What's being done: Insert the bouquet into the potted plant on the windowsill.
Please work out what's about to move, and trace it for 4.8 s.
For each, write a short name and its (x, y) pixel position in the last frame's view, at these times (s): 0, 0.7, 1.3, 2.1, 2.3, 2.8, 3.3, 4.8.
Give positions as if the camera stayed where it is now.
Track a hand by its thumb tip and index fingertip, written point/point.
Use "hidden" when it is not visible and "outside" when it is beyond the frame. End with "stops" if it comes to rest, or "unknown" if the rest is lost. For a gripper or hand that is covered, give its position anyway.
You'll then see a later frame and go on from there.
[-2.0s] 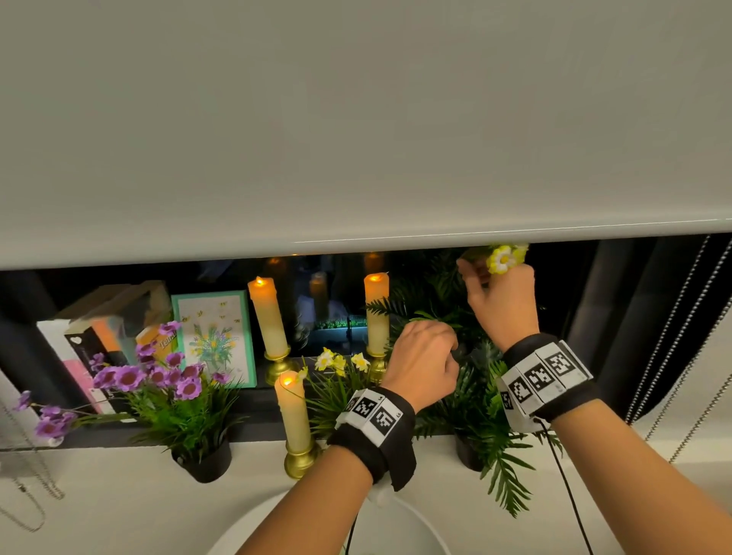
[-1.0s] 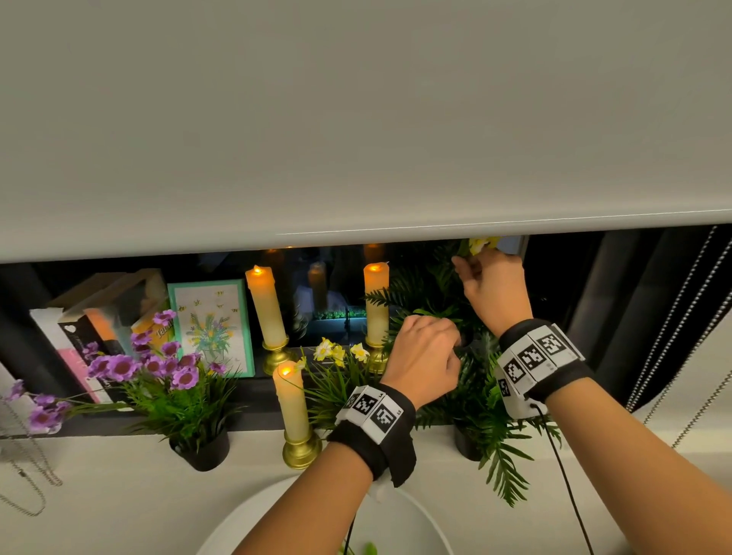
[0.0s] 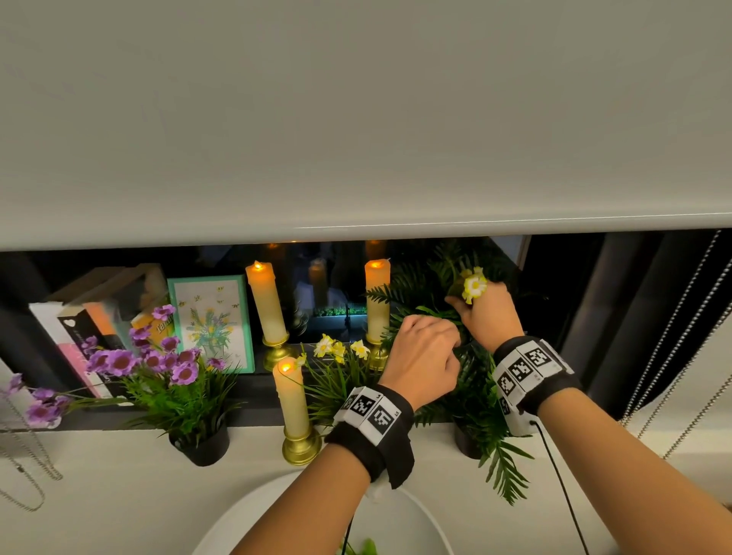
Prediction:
small yellow flower sprig: (474, 285) (414, 307) (416, 315) stops
leafy yellow flower bouquet: (361, 548) (361, 548) (361, 548) (361, 548) outside (307, 461) (456, 313) (431, 330)
left hand: (449, 353)/(456, 347) (448, 360)/(453, 357) (415, 381)/(423, 390) outside outside (316, 531)/(306, 506) (407, 395)/(402, 395) (475, 460)/(474, 415)
right hand: (446, 296)/(465, 298) (445, 303)/(448, 290) (458, 318)/(446, 308) outside outside (347, 547)/(348, 534) (423, 409)/(431, 399) (476, 377)/(477, 364)

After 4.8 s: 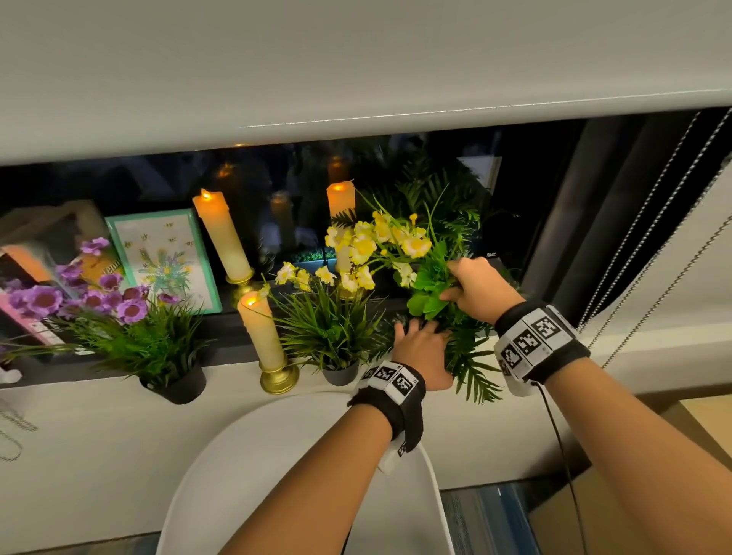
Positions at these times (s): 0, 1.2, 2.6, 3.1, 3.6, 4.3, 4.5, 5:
leafy yellow flower bouquet: (403, 259) (404, 275) hidden hidden (484, 329) (475, 340) (474, 341) (451, 382)
left hand: (445, 373)/(444, 334) (444, 365)/(443, 349) (427, 344)/(431, 340) (437, 337)/(427, 331) (427, 336)/(435, 319) (394, 348)/(402, 331) (379, 354)/(391, 341) (237, 448)/(252, 433)
right hand: (445, 297)/(446, 284) (460, 314)/(442, 294) unknown

